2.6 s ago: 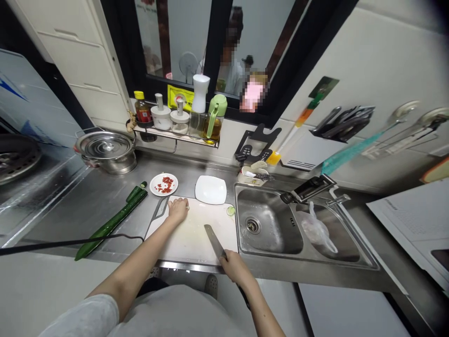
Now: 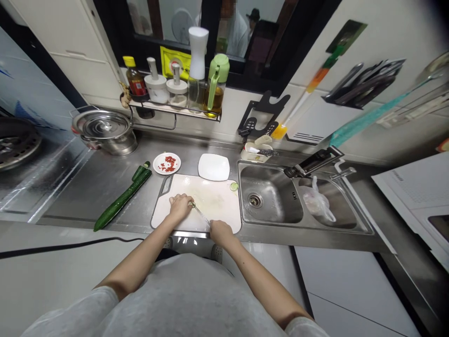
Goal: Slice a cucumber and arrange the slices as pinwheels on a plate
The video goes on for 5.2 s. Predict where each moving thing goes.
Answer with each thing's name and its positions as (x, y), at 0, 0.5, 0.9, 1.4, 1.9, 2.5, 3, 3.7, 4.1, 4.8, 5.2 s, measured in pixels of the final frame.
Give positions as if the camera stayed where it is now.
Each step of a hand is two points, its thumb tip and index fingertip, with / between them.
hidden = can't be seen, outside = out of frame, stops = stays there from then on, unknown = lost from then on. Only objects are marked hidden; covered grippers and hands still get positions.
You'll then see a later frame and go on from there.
cleaver with black handle: (203, 220) (206, 223) (210, 224) (216, 218) (230, 207) (239, 200) (239, 196) (235, 198) stops
square white plate: (214, 167) (214, 167) (214, 167) (214, 167) (214, 167) (214, 167) (214, 167) (215, 168) (210, 183) (203, 205) (203, 204)
stack of cucumber slices: (191, 203) (192, 204) (193, 204) (177, 199) (178, 198) (181, 197) hidden hidden hidden (175, 199) (175, 199)
left hand: (192, 203)/(194, 203) (191, 204)/(193, 203) (192, 205)/(193, 204) (176, 198)/(177, 195) (181, 199)/(181, 195) (184, 195)/(185, 193) (200, 173)/(196, 169) (200, 172)/(200, 172) (193, 187)/(191, 186) (184, 216)/(183, 209) (183, 215)/(184, 208)
right hand: (213, 229)/(211, 227) (217, 233)/(214, 231) (218, 233)/(216, 234) (222, 229)/(221, 231) (230, 214)/(229, 215) (236, 209)/(241, 202) (237, 201)/(241, 198) (230, 172)/(230, 170) (228, 186)/(228, 183) (222, 210)/(222, 204) (221, 211)/(221, 204)

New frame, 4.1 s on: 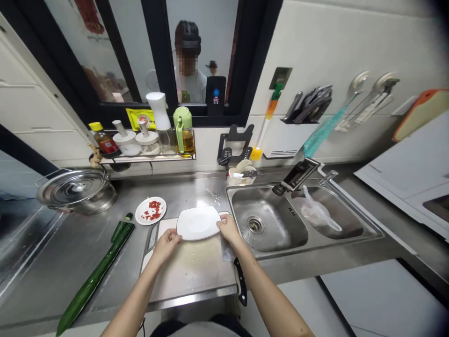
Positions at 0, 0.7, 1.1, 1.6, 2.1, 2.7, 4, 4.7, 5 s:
square white plate: (199, 223) (194, 253) stops
left hand: (179, 234)/(178, 233) (174, 275)/(173, 265) (173, 274)/(173, 263) (174, 274)/(170, 262) (159, 265)/(155, 257) (160, 256)/(157, 255) (156, 254)/(158, 252) (176, 255)/(176, 245) (179, 259)/(179, 247)
right hand: (219, 222)/(218, 218) (217, 254)/(216, 245) (216, 255)/(216, 245) (215, 250)/(217, 242) (217, 238)/(217, 234) (213, 245)/(212, 243) (210, 250)/(208, 249) (183, 253)/(182, 256) (183, 255)/(183, 259)

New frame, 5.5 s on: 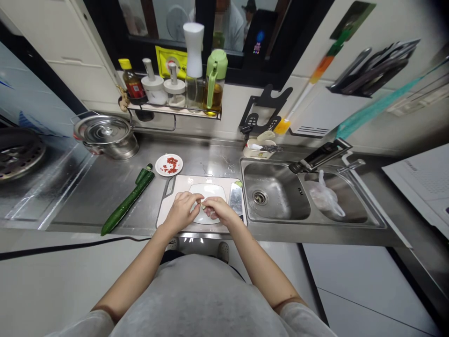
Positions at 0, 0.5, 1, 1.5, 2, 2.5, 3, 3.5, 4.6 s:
thin cucumber slice: (203, 206) (205, 202) (206, 196) (208, 188) stops
left hand: (199, 204)/(203, 199) (203, 199)/(202, 199) (205, 195)/(203, 189) (203, 189)/(206, 182) (205, 188)/(208, 185) (206, 188)/(208, 187) (206, 187)/(208, 187) (200, 187)/(203, 185) (179, 201)/(176, 203)
right hand: (203, 204)/(203, 206) (207, 200)/(208, 203) (209, 197)/(208, 199) (210, 190)/(209, 192) (210, 191)/(211, 189) (209, 193)/(208, 191) (208, 193)/(209, 192) (209, 195)/(208, 194) (217, 202)/(214, 202)

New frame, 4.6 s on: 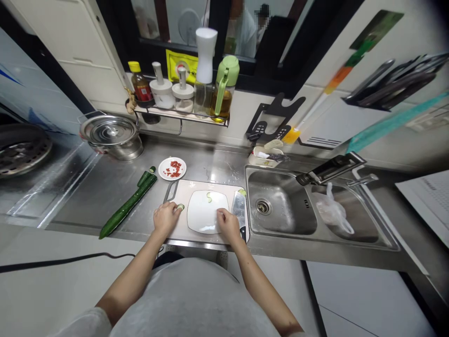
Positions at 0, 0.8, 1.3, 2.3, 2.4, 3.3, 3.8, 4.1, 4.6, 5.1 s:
thin cucumber slice: hidden hidden (202, 206) (206, 212) (206, 212) (210, 200) stops
left hand: (180, 207)/(177, 209) (180, 206)/(178, 207) (204, 206)/(199, 206) (201, 210)/(203, 213) (202, 211)/(203, 214) (209, 202)/(207, 199) (206, 197)/(207, 197) stops
right hand: (219, 212)/(216, 211) (217, 212)/(213, 212) (205, 207)/(203, 208) (207, 211)/(208, 213) (207, 212)/(207, 214) (210, 201)/(213, 202) (213, 196)/(211, 196) (213, 195)/(210, 196) (213, 195)/(211, 195) (213, 197)/(214, 195)

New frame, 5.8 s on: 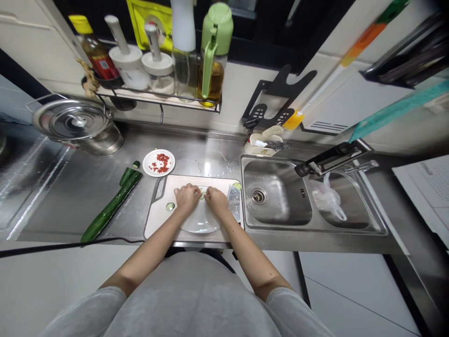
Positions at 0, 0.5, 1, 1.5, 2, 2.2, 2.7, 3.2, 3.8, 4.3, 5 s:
thin cucumber slice: hidden hidden hidden hidden hidden hidden (180, 207) (193, 213) (196, 216) (197, 215) (211, 209)
left hand: (200, 192)/(199, 194) (200, 192)/(199, 194) (201, 192)/(199, 192) (174, 195)/(173, 194) (168, 208)/(166, 206) (167, 208)/(166, 207) (180, 209)/(177, 207) (193, 213)/(191, 210) (191, 214)/(194, 214) (191, 215)/(195, 213) (209, 211)/(213, 206)
right hand: (205, 194)/(207, 193) (205, 195)/(207, 195) (210, 192)/(212, 194) (217, 201)/(217, 203) (220, 209)/(218, 211) (219, 211)/(218, 213) (207, 212)/(206, 214) (196, 210)/(196, 212) (196, 213)/(198, 215) (197, 214)/(199, 217) (214, 213)/(213, 217)

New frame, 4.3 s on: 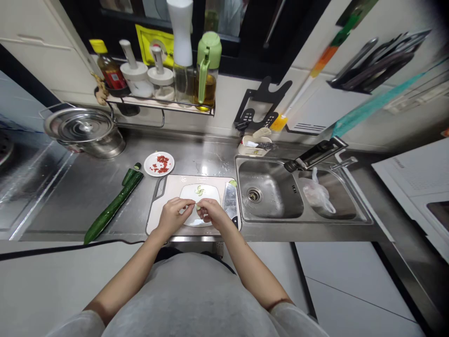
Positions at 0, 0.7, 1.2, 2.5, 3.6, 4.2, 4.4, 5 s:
thin cucumber slice: (197, 206) (210, 204) (214, 203) (213, 204) (213, 202) (213, 202) (213, 202) hidden
left hand: (192, 205)/(195, 204) (208, 205)/(211, 200) (210, 200)/(213, 197) (212, 200)/(212, 199) (169, 203)/(168, 200) (168, 203)/(168, 204) (170, 202)/(169, 204) (189, 203)/(187, 201)
right hand: (198, 204)/(199, 207) (213, 207)/(212, 211) (215, 204)/(215, 205) (215, 206)/(215, 206) (227, 205)/(224, 203) (225, 207)/(222, 206) (225, 207)/(222, 206) (193, 201)/(194, 201)

